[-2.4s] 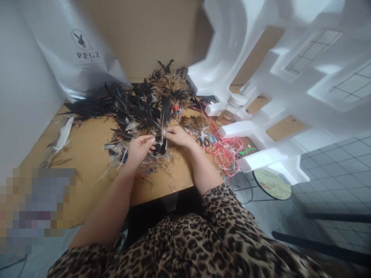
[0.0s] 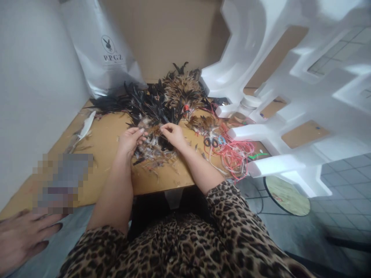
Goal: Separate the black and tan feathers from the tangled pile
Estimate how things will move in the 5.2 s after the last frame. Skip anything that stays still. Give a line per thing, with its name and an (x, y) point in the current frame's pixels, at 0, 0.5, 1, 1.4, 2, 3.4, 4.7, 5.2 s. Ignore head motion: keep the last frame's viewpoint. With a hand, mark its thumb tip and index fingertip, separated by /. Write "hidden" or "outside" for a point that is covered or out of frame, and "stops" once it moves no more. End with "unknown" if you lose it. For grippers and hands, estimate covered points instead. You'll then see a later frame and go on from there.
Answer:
small bunch of tan feathers: (144, 124) (145, 126) (143, 124) (148, 132) (144, 125) (145, 125) (144, 127) (147, 128)
right hand: (162, 129)/(160, 130) (147, 127)/(148, 129) (157, 133)/(159, 137) (156, 139)/(158, 140) (152, 139)/(149, 133) (156, 124)/(158, 129) (157, 134)/(159, 139) (154, 137)/(158, 140)

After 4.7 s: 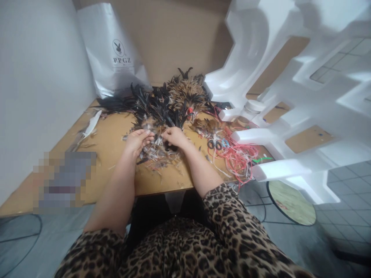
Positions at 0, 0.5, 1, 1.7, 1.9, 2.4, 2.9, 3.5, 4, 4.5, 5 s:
right hand: (161, 135)/(163, 140) (158, 138)/(162, 141) (161, 134)/(164, 135) (162, 130)/(167, 131) (162, 128)/(166, 129) (158, 129)/(161, 131) stops

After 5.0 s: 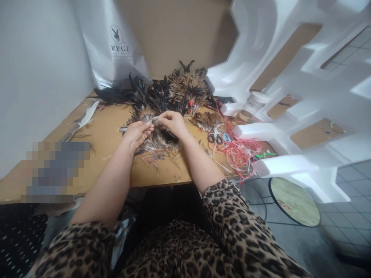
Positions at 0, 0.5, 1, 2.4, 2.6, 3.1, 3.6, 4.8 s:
left hand: (151, 123)/(151, 124) (149, 121)/(150, 120) (152, 121)/(151, 122) (147, 118)/(145, 121) (144, 117)/(143, 120) (146, 119)/(144, 122) (154, 125)/(152, 126) (148, 120)/(147, 122)
right hand: (157, 118)/(158, 121) (155, 118)/(156, 119) (155, 128)/(156, 130) (158, 122)/(159, 124) (159, 129)/(161, 132) (157, 126)/(158, 129) (157, 122)/(160, 124) (159, 123)/(161, 125)

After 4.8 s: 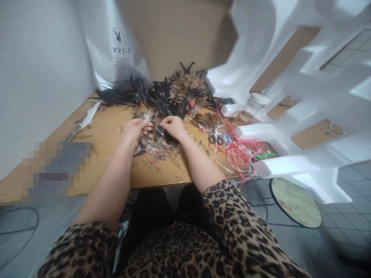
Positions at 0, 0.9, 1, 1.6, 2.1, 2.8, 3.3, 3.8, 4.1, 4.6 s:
left hand: (149, 121)/(149, 123) (155, 126)/(153, 126) (155, 127)/(154, 126) (149, 122)/(148, 120) (153, 124)/(151, 124) (154, 125)/(154, 124) stops
right hand: (160, 123)/(162, 126) (161, 119)/(163, 122) (160, 118)/(163, 121) (158, 121)/(159, 118) (155, 120)/(159, 122) (158, 118)/(160, 122) (157, 120)/(158, 123) stops

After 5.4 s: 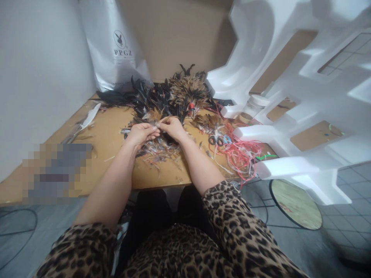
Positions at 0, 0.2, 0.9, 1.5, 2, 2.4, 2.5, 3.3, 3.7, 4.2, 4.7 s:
small bunch of tan feathers: (154, 120) (154, 121) (145, 117) (145, 115) (147, 116) (143, 113) (143, 113) (144, 111) (142, 109) stops
left hand: (158, 128)/(157, 129) (158, 128)/(156, 130) (150, 123)/(149, 124) (148, 123)/(148, 122) (150, 123)/(150, 122) (147, 122)/(146, 120) (147, 122)/(146, 120) (153, 122)/(153, 121) (148, 120)/(147, 121) (148, 121)/(144, 123) (147, 120)/(143, 123)
right hand: (157, 125)/(158, 127) (159, 121)/(161, 125) (169, 125)/(167, 127) (166, 117)/(165, 118) (156, 126)/(156, 125) (161, 125)/(160, 125) (163, 123)/(161, 123) (160, 120)/(163, 122) (171, 111)/(174, 114) (158, 130)/(157, 128) (157, 130)/(158, 129)

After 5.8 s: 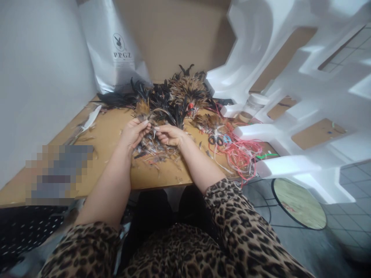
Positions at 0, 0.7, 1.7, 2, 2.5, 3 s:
small bunch of tan feathers: (143, 111) (150, 117) (152, 118) (153, 118) (147, 115) (140, 114)
left hand: (149, 123)/(148, 123) (154, 126)/(153, 127) (155, 126)/(155, 127) (157, 128)/(156, 128) (152, 123)/(151, 126) (143, 120)/(143, 122)
right hand: (154, 130)/(157, 130) (157, 119)/(163, 123) (155, 121)/(158, 128) (155, 122)/(159, 129) (161, 117)/(161, 118) (161, 127)/(160, 125)

